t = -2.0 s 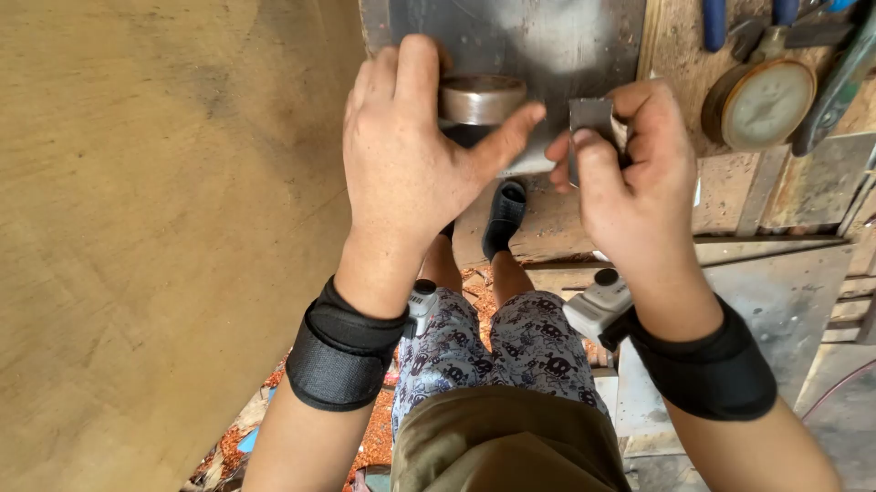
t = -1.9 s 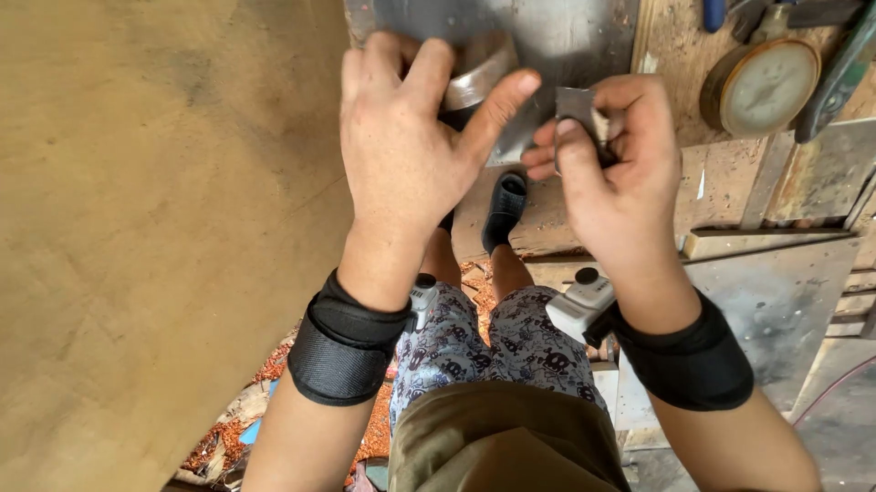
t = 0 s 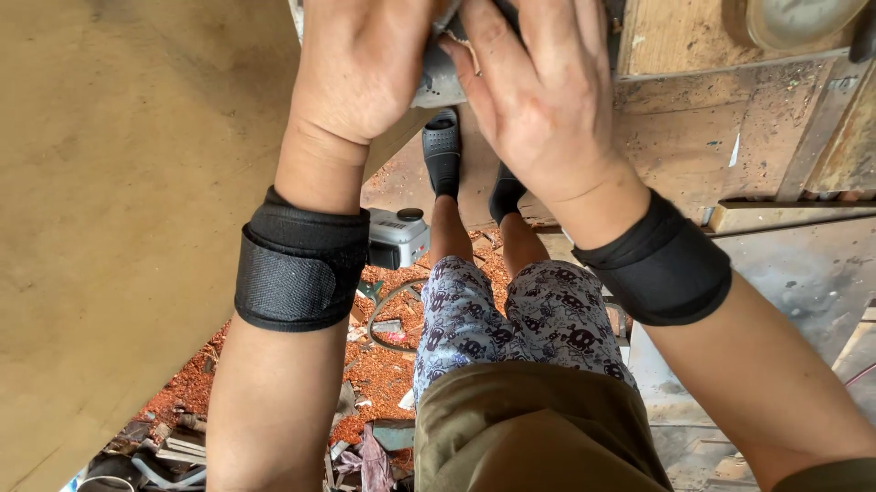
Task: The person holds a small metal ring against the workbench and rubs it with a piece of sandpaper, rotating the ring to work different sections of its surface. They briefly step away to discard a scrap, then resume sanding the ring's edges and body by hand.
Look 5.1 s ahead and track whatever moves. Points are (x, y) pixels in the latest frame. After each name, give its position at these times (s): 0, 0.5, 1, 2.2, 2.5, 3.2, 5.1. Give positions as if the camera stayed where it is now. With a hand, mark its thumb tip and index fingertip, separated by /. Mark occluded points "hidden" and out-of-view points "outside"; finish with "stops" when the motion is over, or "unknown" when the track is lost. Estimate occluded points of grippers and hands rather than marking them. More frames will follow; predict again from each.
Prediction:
metal ring: hidden hidden hidden (431, 5) (437, 2) (425, 2) outside
right hand: (479, 51)/outside (496, 53)/(475, 29) (486, 40)/(462, 6) (486, 44)/(469, 20) (498, 42)/(466, 2) (491, 25)/(473, 13) (384, 17)/outside

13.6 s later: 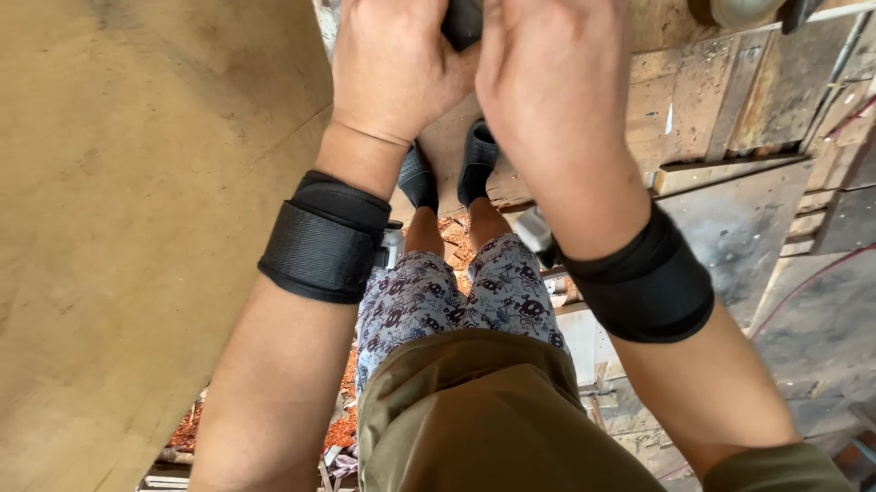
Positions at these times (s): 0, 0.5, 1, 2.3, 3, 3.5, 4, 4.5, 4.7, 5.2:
right hand: (499, 7)/outside (518, 37)/outside outside outside outside (499, 21)/outside outside outside (473, 9)/outside outside

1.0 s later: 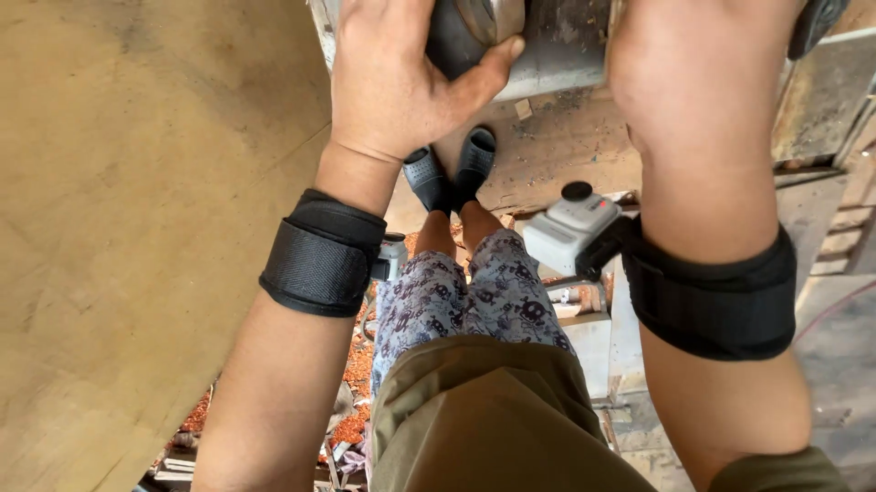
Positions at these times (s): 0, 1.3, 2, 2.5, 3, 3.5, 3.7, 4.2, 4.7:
right hand: outside outside (518, 23)/outside (483, 56)/outside outside outside (453, 50)/outside (458, 20)/outside outside

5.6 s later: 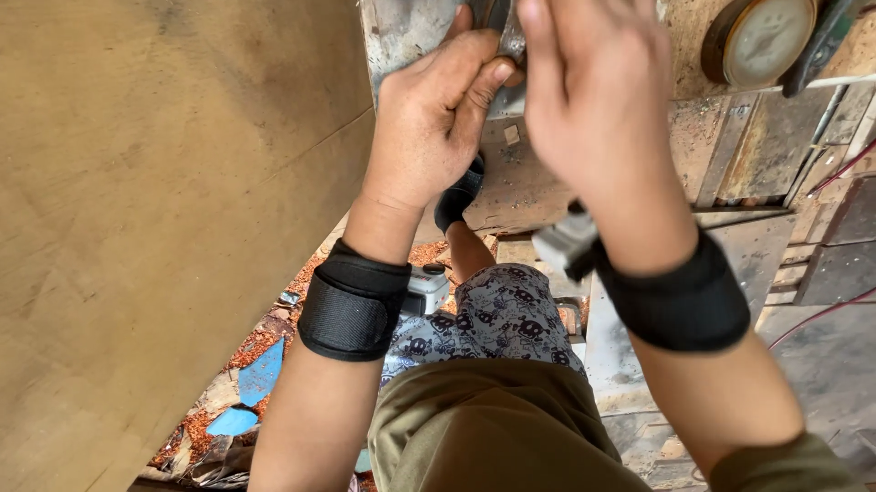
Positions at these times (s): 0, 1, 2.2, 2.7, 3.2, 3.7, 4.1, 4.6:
metal ring: (504, 25) (494, 10) (527, 11) (507, 23) (518, 33) (516, 37) (519, 40) (531, 46)
folded gray sandpaper: hidden hidden outside outside outside (529, 1) hidden hidden
left hand: (505, 60)/(499, 40) (502, 66)/(500, 49) (529, 53)/(526, 28) (518, 59)/(513, 42) (519, 66)/(517, 50) (524, 78)/(517, 69) (528, 80)/(520, 65) (530, 80)/(518, 58)
right hand: (530, 15)/(520, 10) (523, 46)/(520, 8) (607, 35)/outside (538, 52)/(535, 16) (540, 41)/(532, 8) (551, 15)/(548, 19) (557, 22)/(548, 21) (567, 29)/(543, 38)

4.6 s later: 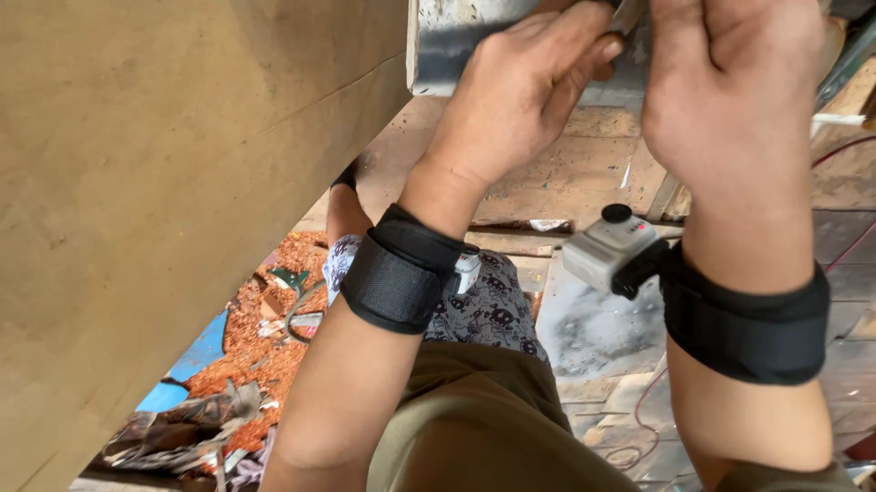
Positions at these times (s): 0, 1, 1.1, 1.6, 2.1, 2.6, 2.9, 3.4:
metal ring: (626, 14) hidden hidden hidden hidden (626, 30) (614, 16) outside
folded gray sandpaper: hidden hidden hidden hidden hidden hidden (716, 31) (754, 35)
left hand: (613, 53)/(606, 26) (605, 42)/(607, 17) (605, 47)/(611, 12) (601, 43)/(603, 21) (607, 38)/(606, 18) (608, 53)/(614, 16) (611, 48)/(608, 23) (633, 5)/outside
right hand: outside/(647, 5) (681, 12)/(671, 11) (690, 6)/(679, 5) outside/(707, 25) (688, 6)/(681, 4) outside/(669, 7) outside/(745, 6) (823, 8)/(765, 11)

